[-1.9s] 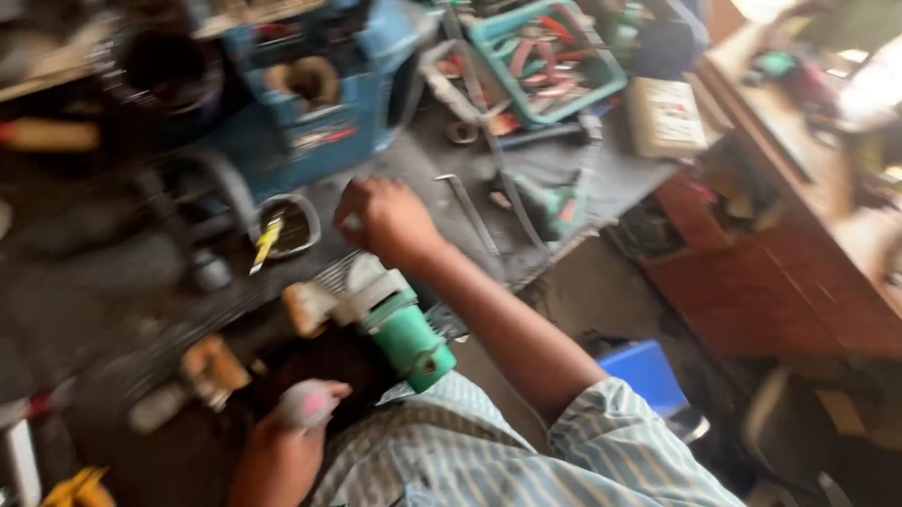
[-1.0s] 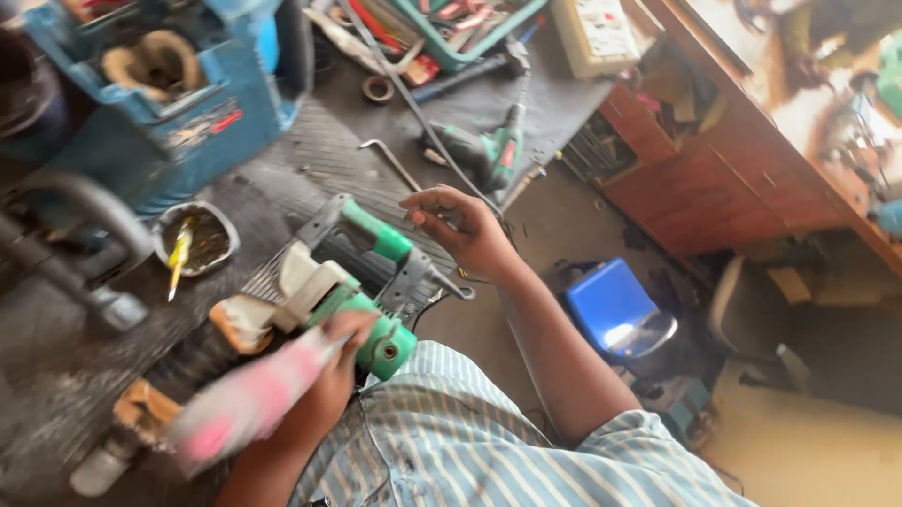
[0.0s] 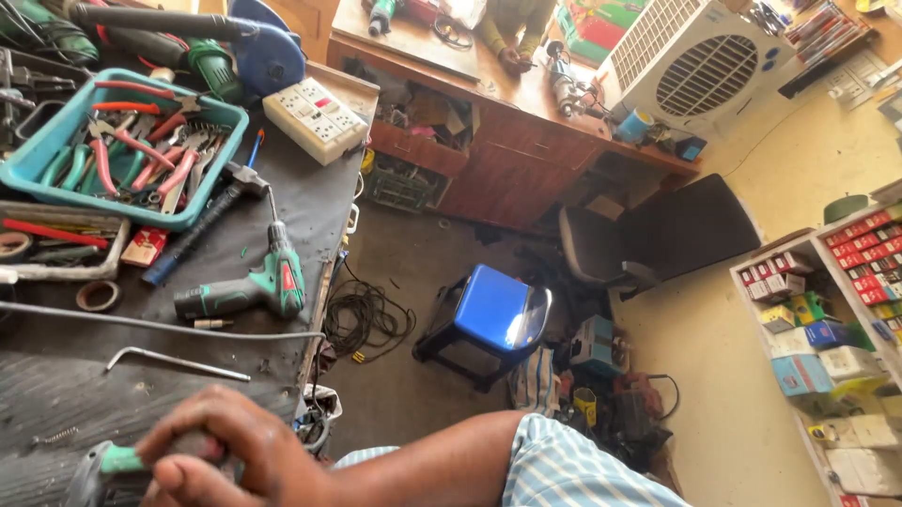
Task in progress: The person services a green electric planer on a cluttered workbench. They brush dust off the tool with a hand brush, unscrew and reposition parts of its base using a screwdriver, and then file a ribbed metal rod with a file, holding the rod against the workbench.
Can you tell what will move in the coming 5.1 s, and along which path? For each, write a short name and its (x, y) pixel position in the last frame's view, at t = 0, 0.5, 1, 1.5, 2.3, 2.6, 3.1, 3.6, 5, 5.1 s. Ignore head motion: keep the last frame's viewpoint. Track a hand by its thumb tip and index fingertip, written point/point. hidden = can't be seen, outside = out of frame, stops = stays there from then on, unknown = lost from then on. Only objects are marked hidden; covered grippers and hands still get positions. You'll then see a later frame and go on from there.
pink-handled long screwdriver: (202, 451) (200, 428) (224, 308) (277, 279) hidden hidden hidden hidden (313, 252) (307, 262)
left hand: (215, 420)/(211, 408) (215, 396)/(204, 380) (233, 356)/(220, 348) (268, 285)/(248, 263) (318, 266)/(290, 241) (284, 273)/(273, 276) (311, 271)/(290, 264) (328, 235)/(301, 239) (321, 224)/(283, 265) (292, 214)/(281, 229)
right hand: (186, 469)/(176, 452) (206, 398)/(206, 417) (175, 277)/(172, 302) (221, 275)/(194, 304) (257, 289)/(223, 266) (286, 323)/(273, 242) (264, 303)/(251, 277) (271, 275)/(255, 263) (306, 293)/(292, 282) (308, 289)/(298, 281)

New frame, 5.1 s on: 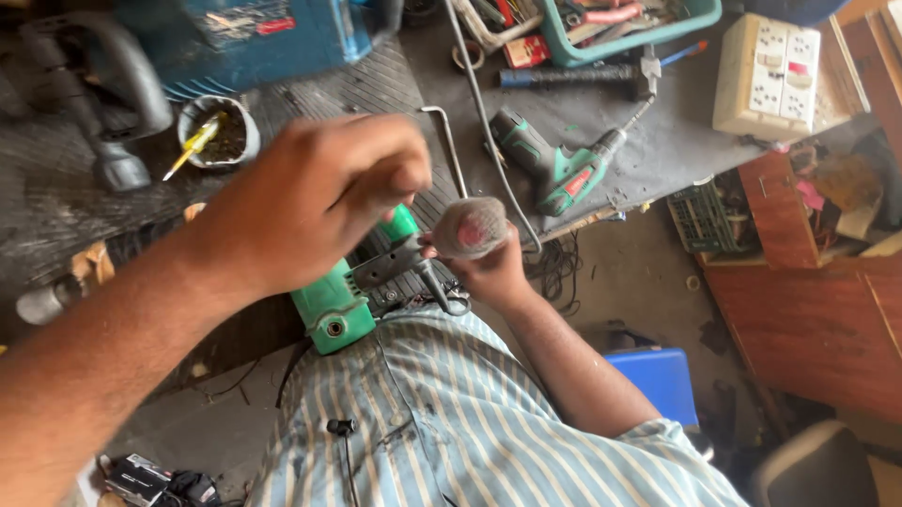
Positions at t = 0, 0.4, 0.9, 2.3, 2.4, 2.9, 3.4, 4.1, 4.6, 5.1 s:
pink-handled long screwdriver: (469, 230) (430, 227) (429, 246) (401, 197) (401, 181) (218, 149) (196, 325) stops
small yellow tester screwdriver: (196, 144) (196, 144) (196, 144) (196, 144) (196, 144) (196, 144) (196, 144) (196, 144) (199, 124) (327, 126)
left hand: (444, 184)/(432, 183) (436, 245)/(466, 223) (450, 248)/(446, 232) (431, 248)/(429, 232) (421, 243)/(424, 223) (241, 238)/(263, 230) (104, 381)/(94, 366) (58, 358)/(56, 344) (86, 352)/(85, 339) (165, 351)/(166, 336)
right hand: (435, 255)/(435, 238) (430, 248)/(425, 244) (427, 259)/(431, 249) (425, 259)/(422, 234) (424, 259)/(421, 234) (414, 247)/(412, 239) (236, 167)/(235, 154) (88, 134)/(79, 129) (94, 140)/(92, 105) (267, 108)/(284, 95)

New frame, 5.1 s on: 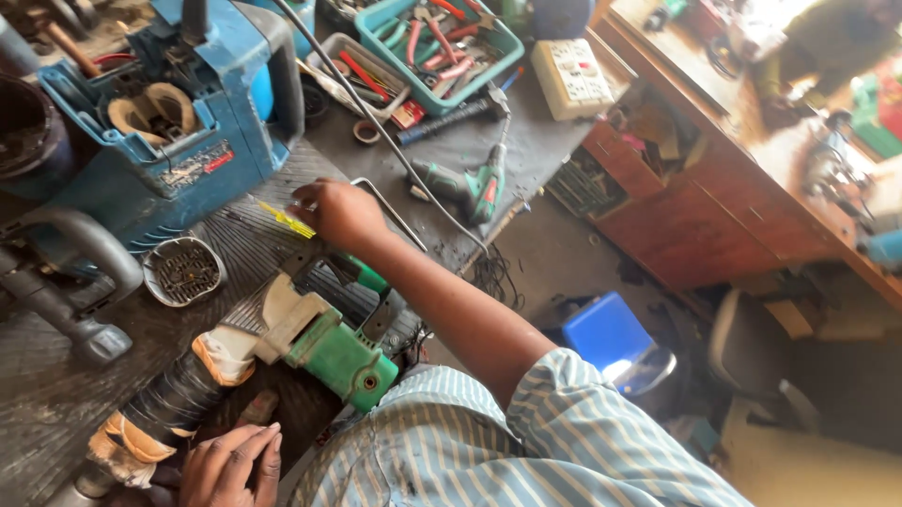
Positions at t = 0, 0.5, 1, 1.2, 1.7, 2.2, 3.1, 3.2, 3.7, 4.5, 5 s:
green and silver power tool: (286, 318) (298, 314) (312, 305) (309, 299) (310, 307) (310, 307) (284, 327) (284, 328) (283, 326) (344, 350) (351, 341)
small yellow tester screwdriver: (289, 220) (306, 205) stops
red utility knife: (362, 75) (362, 75) (425, 146) (453, 177) (438, 285) (429, 273) (390, 251) (392, 249) (394, 252) (408, 270) (396, 274)
left hand: (275, 441)/(271, 427) (402, 314)/(396, 306) (433, 281)/(424, 271) (438, 273)/(428, 263) (450, 246)/(455, 244) (427, 266)/(425, 261) (342, 241)/(329, 217) (342, 241)/(329, 217) (344, 242)/(331, 220) (338, 246)/(321, 222) (339, 254)/(325, 242)
right hand: (287, 208)/(292, 195) (405, 24)/(405, 12) outside (500, 149)/(489, 161) (483, 249)/(463, 252) (452, 248)/(430, 229) (400, 250)/(373, 239) (401, 250)/(374, 238) (411, 253)/(381, 240) (429, 282)/(410, 256) (438, 275)/(408, 250)

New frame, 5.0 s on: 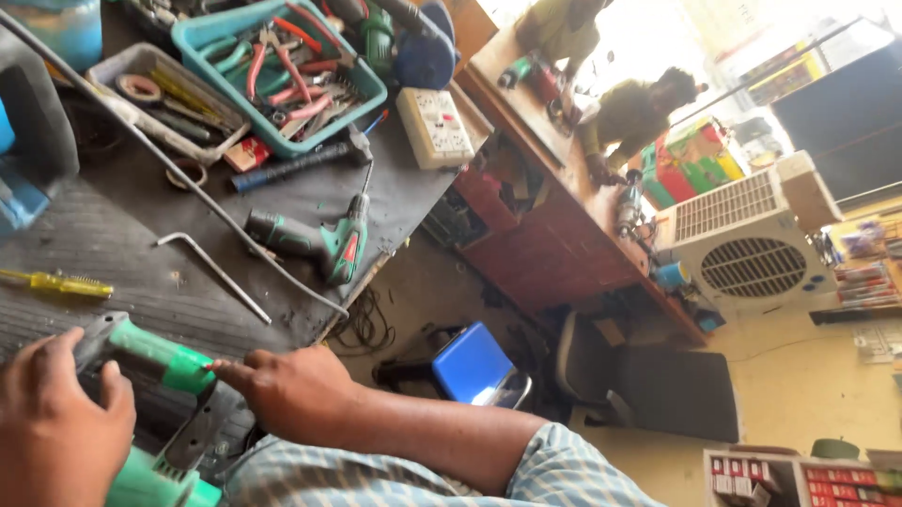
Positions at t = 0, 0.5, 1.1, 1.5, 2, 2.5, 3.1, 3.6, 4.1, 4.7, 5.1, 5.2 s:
green and silver power tool: (141, 458) (139, 457) (133, 491) (115, 490) (100, 503) (124, 496) outside outside (100, 504) (122, 479) stops
red utility knife: (210, 366) (221, 368) (234, 361) (255, 364) (218, 274) (171, 296) stops
strip of green tape: (187, 370) (187, 370) (187, 370) (187, 370) (187, 370) (177, 364) (159, 367) (180, 377) (192, 368) (206, 352) (218, 345) (218, 347)
left hand: (106, 366)/(79, 352) (101, 369)/(73, 357) (95, 371)/(56, 338) (94, 370)/(52, 339) (123, 368)/(105, 348) (124, 374)/(106, 360) (91, 417)/(76, 400) (81, 407)/(67, 390) (126, 360)/(111, 346) (171, 340)/(158, 328) stops
right hand: (256, 393)/(212, 363) (264, 398)/(223, 363) (247, 424)/(217, 369) (270, 400)/(236, 377) (237, 338)/(225, 306) (202, 377)/(211, 372) (185, 402)/(194, 398) (185, 377)/(193, 367) (194, 358)/(204, 339) (228, 328)/(233, 332) (246, 318)/(248, 330) (245, 332)/(249, 338)

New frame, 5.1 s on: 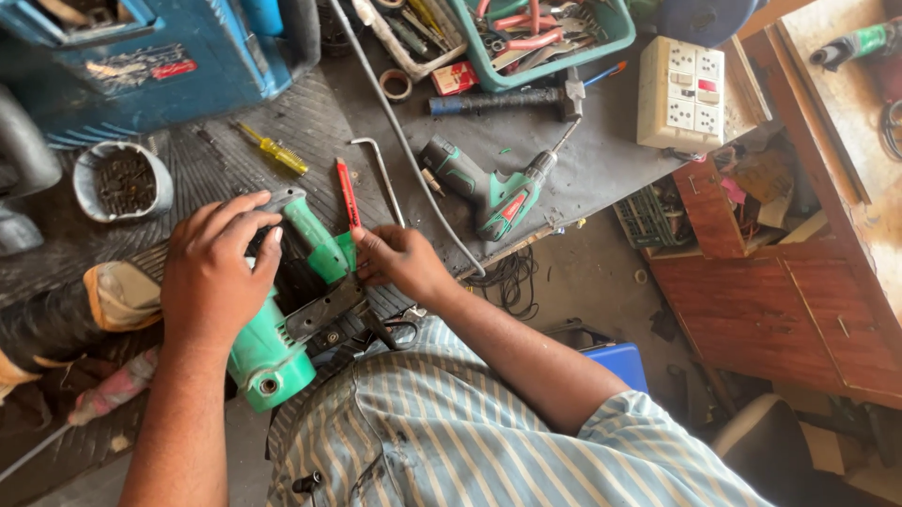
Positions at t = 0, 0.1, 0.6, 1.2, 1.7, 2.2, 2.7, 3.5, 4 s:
green and silver power tool: (247, 327) (251, 324) (253, 320) (215, 314) (207, 328) (259, 257) (204, 332) (156, 268) (165, 272)
strip of green tape: (334, 256) (334, 257) (331, 253) (312, 253) (315, 252) (302, 259) (305, 255) stops
left hand: (276, 233)/(272, 222) (276, 232)/(274, 221) (273, 225)/(271, 213) (248, 224)/(245, 212) (240, 231)/(237, 219) (266, 234)/(265, 224) (232, 227)/(225, 212) (249, 234)/(241, 216) (259, 275)/(259, 282)
right hand: (354, 242)/(357, 254) (349, 255)/(356, 262) (349, 251)/(356, 255) (335, 246)/(340, 244) (347, 229)/(356, 223) (290, 283)/(311, 252) (296, 273)/(300, 262) (336, 263)/(338, 253) (309, 260)/(320, 265)

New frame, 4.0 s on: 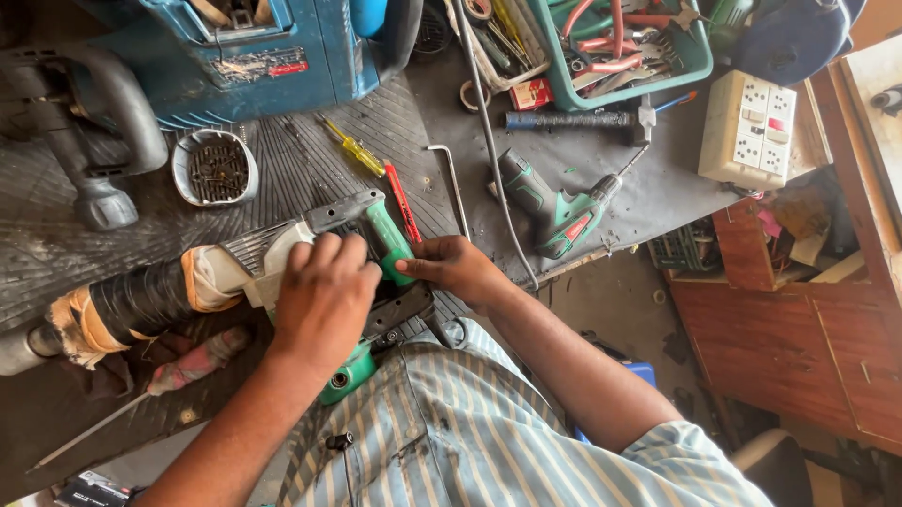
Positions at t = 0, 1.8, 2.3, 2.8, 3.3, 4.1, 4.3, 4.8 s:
green and silver power tool: (275, 268) hidden (310, 271) (281, 264) (308, 249) (295, 263) stops
strip of green tape: (399, 265) hidden (405, 273) (402, 269) (414, 258) (386, 264) (380, 262) hidden

